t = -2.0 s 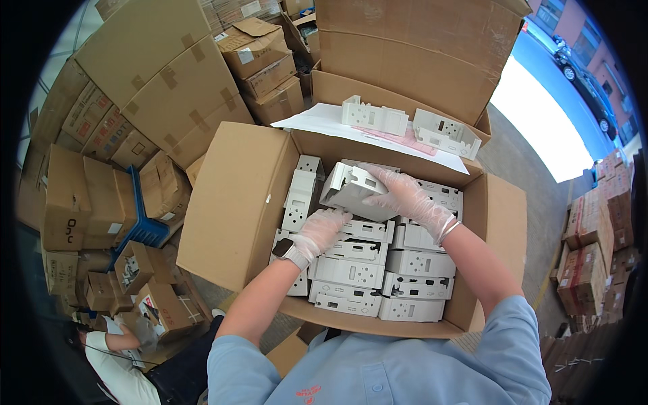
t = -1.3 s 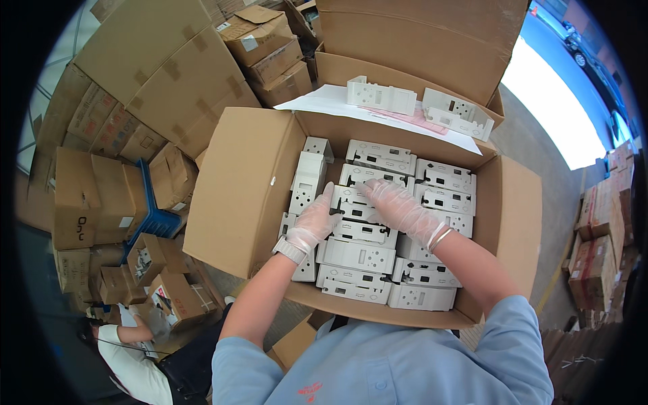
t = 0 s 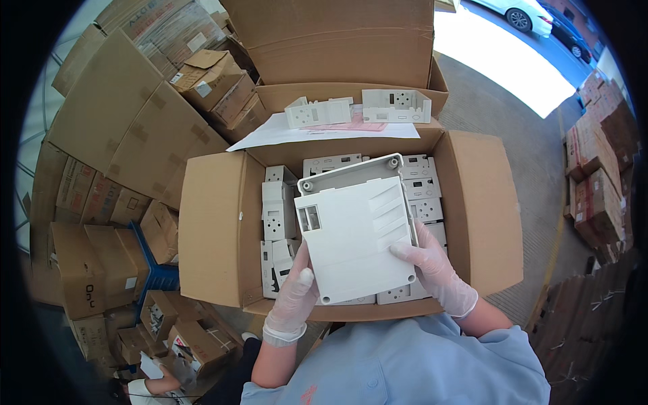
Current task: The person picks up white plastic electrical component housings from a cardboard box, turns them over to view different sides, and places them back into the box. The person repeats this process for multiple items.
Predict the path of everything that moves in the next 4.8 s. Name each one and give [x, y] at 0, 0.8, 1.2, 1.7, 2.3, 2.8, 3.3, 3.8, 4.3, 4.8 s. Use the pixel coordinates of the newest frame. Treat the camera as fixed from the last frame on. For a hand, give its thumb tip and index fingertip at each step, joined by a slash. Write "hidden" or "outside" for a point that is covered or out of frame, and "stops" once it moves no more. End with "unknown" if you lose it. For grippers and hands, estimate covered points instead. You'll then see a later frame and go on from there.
white plastic housing: [356, 241] [344, 278] [347, 279] [350, 282] [337, 277] [338, 283] [342, 285] [333, 280] [307, 303] [305, 308]
white plastic housing: [354, 218] [339, 252] [342, 254] [343, 253] [332, 251] [332, 258] [336, 260] [332, 256] [300, 291] [302, 285]
left hand: [315, 267]/[315, 232] [294, 317]/[292, 272] [321, 337]/[298, 271] [347, 352]/[303, 276] [324, 326]/[295, 270] [315, 337]/[290, 279] [322, 336]/[294, 279] [311, 312]/[301, 273] [317, 282]/[374, 273] [326, 282]/[384, 281]
right hand: [393, 243]/[390, 220] [404, 278]/[388, 244] [406, 278]/[392, 243] [411, 278]/[396, 238] [368, 363]/[337, 311] [417, 249]/[392, 230] [401, 259]/[374, 248] [397, 288]/[378, 245] [341, 388]/[300, 361] [352, 245]/[339, 180]

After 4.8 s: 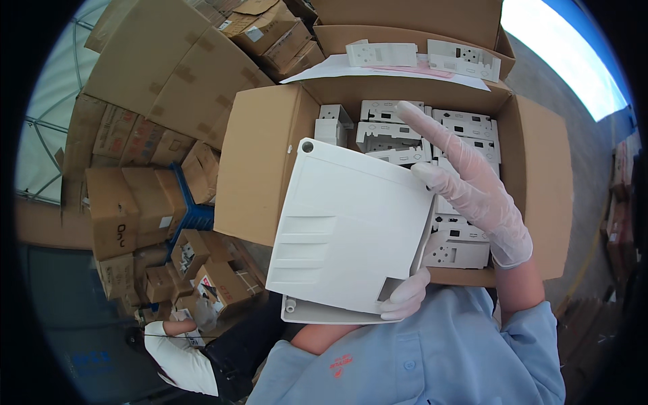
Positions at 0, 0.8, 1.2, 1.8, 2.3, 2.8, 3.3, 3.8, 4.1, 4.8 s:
white plastic housing: [349, 253] [343, 294] [344, 73] [441, 38] stops
white plastic housing: [350, 227] [391, 195] [510, 187] [513, 205] [531, 185] [526, 197] [517, 199] [509, 194] stops
left hand: [377, 227]/[442, 236] [361, 235]/[399, 237] [344, 102]/[304, 82] [371, 96]/[364, 72] [375, 178]/[373, 158] [355, 174]/[354, 152] [312, 176]/[301, 165] [322, 220]/[306, 209] [335, 220]/[315, 209] [336, 224]/[310, 203]
right hand: [420, 182]/[408, 114] [487, 186]/[445, 119] [545, 216]/[541, 159] [545, 233]/[537, 194] [558, 215]/[548, 191] [555, 224]/[544, 201] [549, 223]/[538, 199] [543, 220]/[535, 192] [540, 224]/[532, 196] [542, 223]/[531, 196]

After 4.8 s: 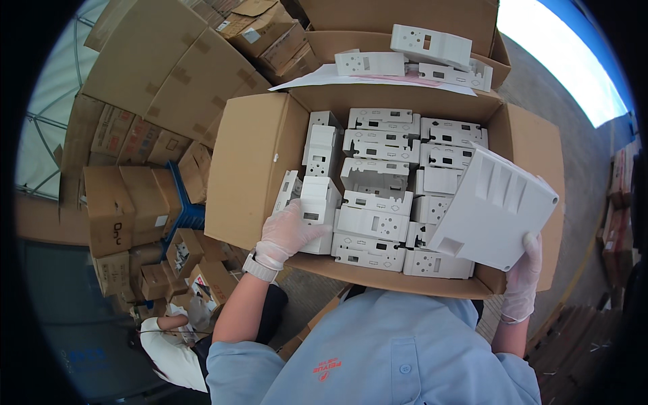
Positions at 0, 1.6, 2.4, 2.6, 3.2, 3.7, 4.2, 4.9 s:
white plastic housing: [494, 210] [503, 211] [528, 190] [529, 187] [519, 184] [441, 225] [457, 222] [443, 232]
white plastic housing: [318, 214] [291, 270] [301, 250] [302, 247] [366, 249] [383, 255] [413, 222] [405, 232]
left hand: [322, 231]/[298, 209] [250, 255]/[257, 262] [251, 238]/[275, 234] [254, 235]/[279, 224] [396, 293]/[395, 288] [407, 306]/[406, 305] [425, 291]/[406, 245] [380, 241]/[395, 226]
right hand: [528, 237]/[519, 209] [539, 229]/[524, 207] [556, 220]/[545, 198] [555, 221]/[545, 196] [545, 212]/[526, 192] [486, 232]/[472, 211] [497, 237]/[488, 207] [478, 248]/[483, 216]

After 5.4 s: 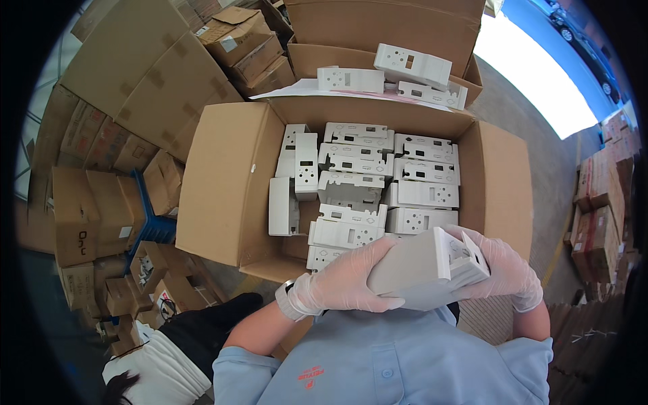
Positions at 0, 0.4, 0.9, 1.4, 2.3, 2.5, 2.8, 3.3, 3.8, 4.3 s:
white plastic housing: [454, 263] [459, 177] [375, 160] [353, 185] stops
white plastic housing: [415, 270] [436, 161] [351, 148] [347, 174] [353, 175] stops
nested pair of white plastic housings: [351, 215] [351, 215] [351, 215] [351, 215] [339, 212] [337, 215] [338, 210] [341, 211] [349, 210] [341, 214]
left hand: [391, 305]/[399, 245] [364, 218]/[353, 182] [339, 198]/[333, 184] [321, 220]/[316, 194] [319, 239]/[308, 204] [315, 252]/[307, 219] [320, 249]/[316, 218] [317, 242]/[316, 215] [325, 249]/[324, 224] [324, 244]/[324, 221]
right hand: [459, 303]/[457, 236] [468, 203]/[478, 165] [387, 176]/[390, 140] [365, 188]/[362, 166] [347, 220]/[337, 202] [349, 209]/[340, 198] [349, 212]/[345, 199] [348, 204]/[339, 199] [350, 217]/[343, 201] [347, 212]/[339, 187]

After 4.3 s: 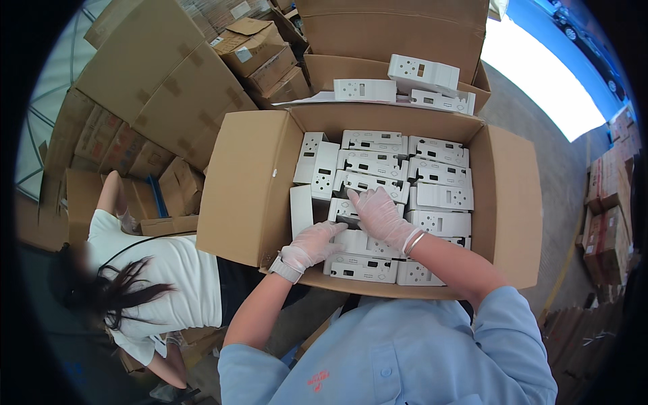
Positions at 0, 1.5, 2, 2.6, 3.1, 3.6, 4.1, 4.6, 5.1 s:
nested pair of white plastic housings: [362, 212] [459, 206] [415, 214] [398, 223] [415, 239] [430, 258] [432, 275] [428, 262] [401, 249]
left hand: [341, 248]/[341, 226] [344, 265]/[335, 222] [329, 256]/[326, 218] [283, 254]/[324, 216] [364, 311]/[329, 233] [338, 326]/[317, 251] [335, 322]/[319, 250] [332, 314]/[315, 248] [309, 258]/[313, 234]
right hand: [364, 217]/[356, 192] [453, 200]/[442, 170] [367, 307]/[365, 229] [372, 362]/[330, 311] [370, 283]/[353, 207] [455, 215]/[421, 192] [446, 233]/[412, 202] [438, 241]/[405, 207] [412, 288]/[402, 308]

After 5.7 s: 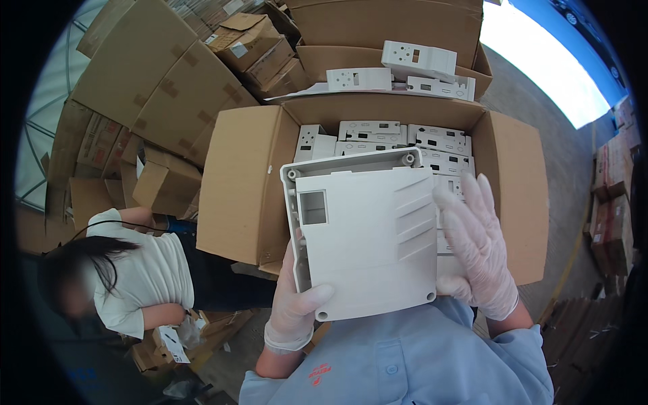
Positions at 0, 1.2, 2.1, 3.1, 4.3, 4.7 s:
nested pair of white plastic housings: [364, 238] [432, 184] [358, 185] [360, 204] [365, 314] hidden
left hand: [333, 291]/[316, 224] [324, 238]/[308, 194] [332, 165]/[341, 168] [320, 225]/[317, 207] [424, 371]/[421, 364] [492, 370]/[491, 367]
right hand: [424, 287]/[425, 217] [460, 200]/[457, 163] [390, 205]/[392, 160] [395, 210]/[375, 178] [458, 372]/[441, 372] [460, 355]/[453, 354]

